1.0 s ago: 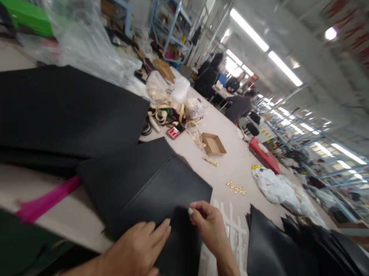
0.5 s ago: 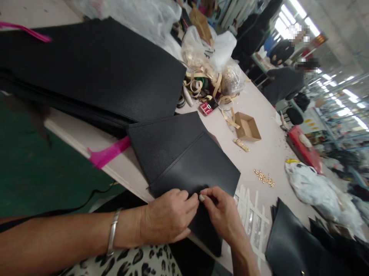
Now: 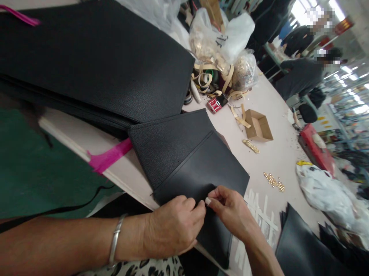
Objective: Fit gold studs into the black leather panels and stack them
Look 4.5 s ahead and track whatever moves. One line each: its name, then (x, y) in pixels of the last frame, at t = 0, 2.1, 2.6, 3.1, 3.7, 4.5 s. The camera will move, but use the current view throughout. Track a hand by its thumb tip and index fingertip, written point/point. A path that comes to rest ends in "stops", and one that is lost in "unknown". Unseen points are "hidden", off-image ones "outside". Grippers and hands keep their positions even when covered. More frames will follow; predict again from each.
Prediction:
black leather panel: (205, 184) outside stops
gold stud cap: (206, 201) outside stops
gold stud post: hidden hidden hidden (200, 192) (183, 189) (186, 166)
left hand: (200, 240)/(204, 214) (188, 198)/(211, 185) unknown
right hand: (209, 200)/(208, 204) (196, 212)/(193, 202) unknown

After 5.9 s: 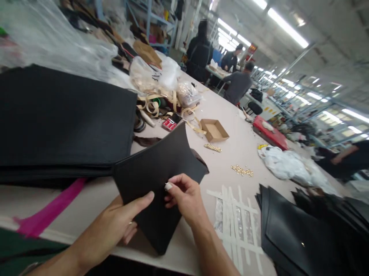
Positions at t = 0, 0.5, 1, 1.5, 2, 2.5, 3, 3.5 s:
black leather panel: (159, 182) (173, 181) (163, 196) (162, 194) (177, 195) (184, 193) (181, 195) (168, 190)
gold stud post: (167, 184) (172, 189) (179, 194) (174, 199) hidden hidden hidden hidden
right hand: (165, 184)/(169, 185) (179, 186)/(183, 184) (180, 196)/(180, 199) (176, 200)/(177, 202) (175, 199)/(181, 198) (173, 197)/(179, 199) (171, 197)/(178, 198) (170, 187)/(176, 184)

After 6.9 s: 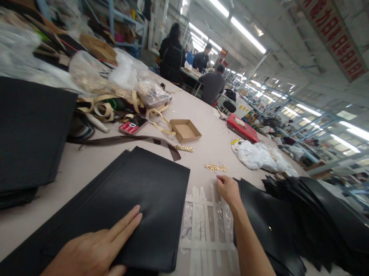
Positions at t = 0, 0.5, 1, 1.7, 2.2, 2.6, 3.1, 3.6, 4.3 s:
black leather panel: (135, 207) (145, 188) (145, 188) (153, 197) (149, 202) (143, 203) (168, 209) (244, 225) (244, 225)
gold stud cap: hidden hidden (192, 182) (138, 216) (140, 214) (140, 215) (160, 219) hidden hidden
gold stud post: hidden hidden hidden hidden hidden hidden hidden (92, 262) outside
right hand: (218, 180)/(215, 177) (214, 168)/(216, 173) (193, 181)/(193, 184) (139, 215)/(139, 220) (142, 214)/(144, 216) (141, 214)/(150, 206) (197, 208)/(197, 197) (219, 237)/(218, 220) outside

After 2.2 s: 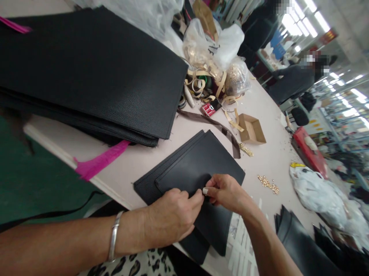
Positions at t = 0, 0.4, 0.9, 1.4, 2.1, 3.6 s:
black leather panel: (203, 180) (198, 177) (218, 191) (313, 266) stops
black leather panel: (150, 188) (150, 188) (150, 188) (150, 188) (150, 188) (198, 196)
gold stud cap: (204, 189) (203, 190) (228, 207) hidden hidden hidden
gold stud post: hidden hidden hidden (195, 216) (169, 210) (197, 201)
left hand: (195, 223)/(203, 201) (190, 209)/(203, 202) (208, 230)/(212, 209) (198, 221)/(215, 197) (173, 210)/(185, 188) (186, 211)/(159, 246)
right hand: (206, 190)/(207, 193) (205, 190)/(212, 187) (263, 220)/(257, 205) (292, 268)/(287, 248) (178, 219)/(170, 224) (197, 203)/(198, 203)

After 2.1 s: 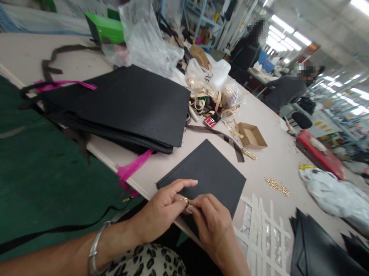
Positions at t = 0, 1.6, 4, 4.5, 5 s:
black leather panel: (205, 180) (207, 192) hidden (202, 177) hidden
gold stud post: (187, 202) (208, 198) hidden hidden hidden
left hand: (190, 200)/(197, 185) (200, 202)/(181, 230) unknown
right hand: (194, 208)/(188, 213) (209, 198)/(209, 200) unknown

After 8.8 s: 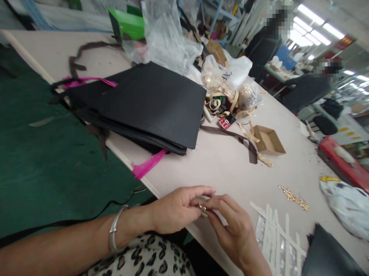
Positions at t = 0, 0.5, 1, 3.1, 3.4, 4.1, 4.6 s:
black leather panel: (157, 103) (157, 103) (157, 103) (157, 103) (157, 103) (162, 126) (174, 150)
gold stud post: (203, 208) (211, 196) (224, 211) hidden hidden hidden hidden
left hand: (205, 216)/(219, 194) (212, 198)/(212, 194) (231, 216)/(226, 205) unknown
right hand: (212, 211)/(203, 209) (211, 203)/(205, 196) (229, 219)/(221, 210) unknown

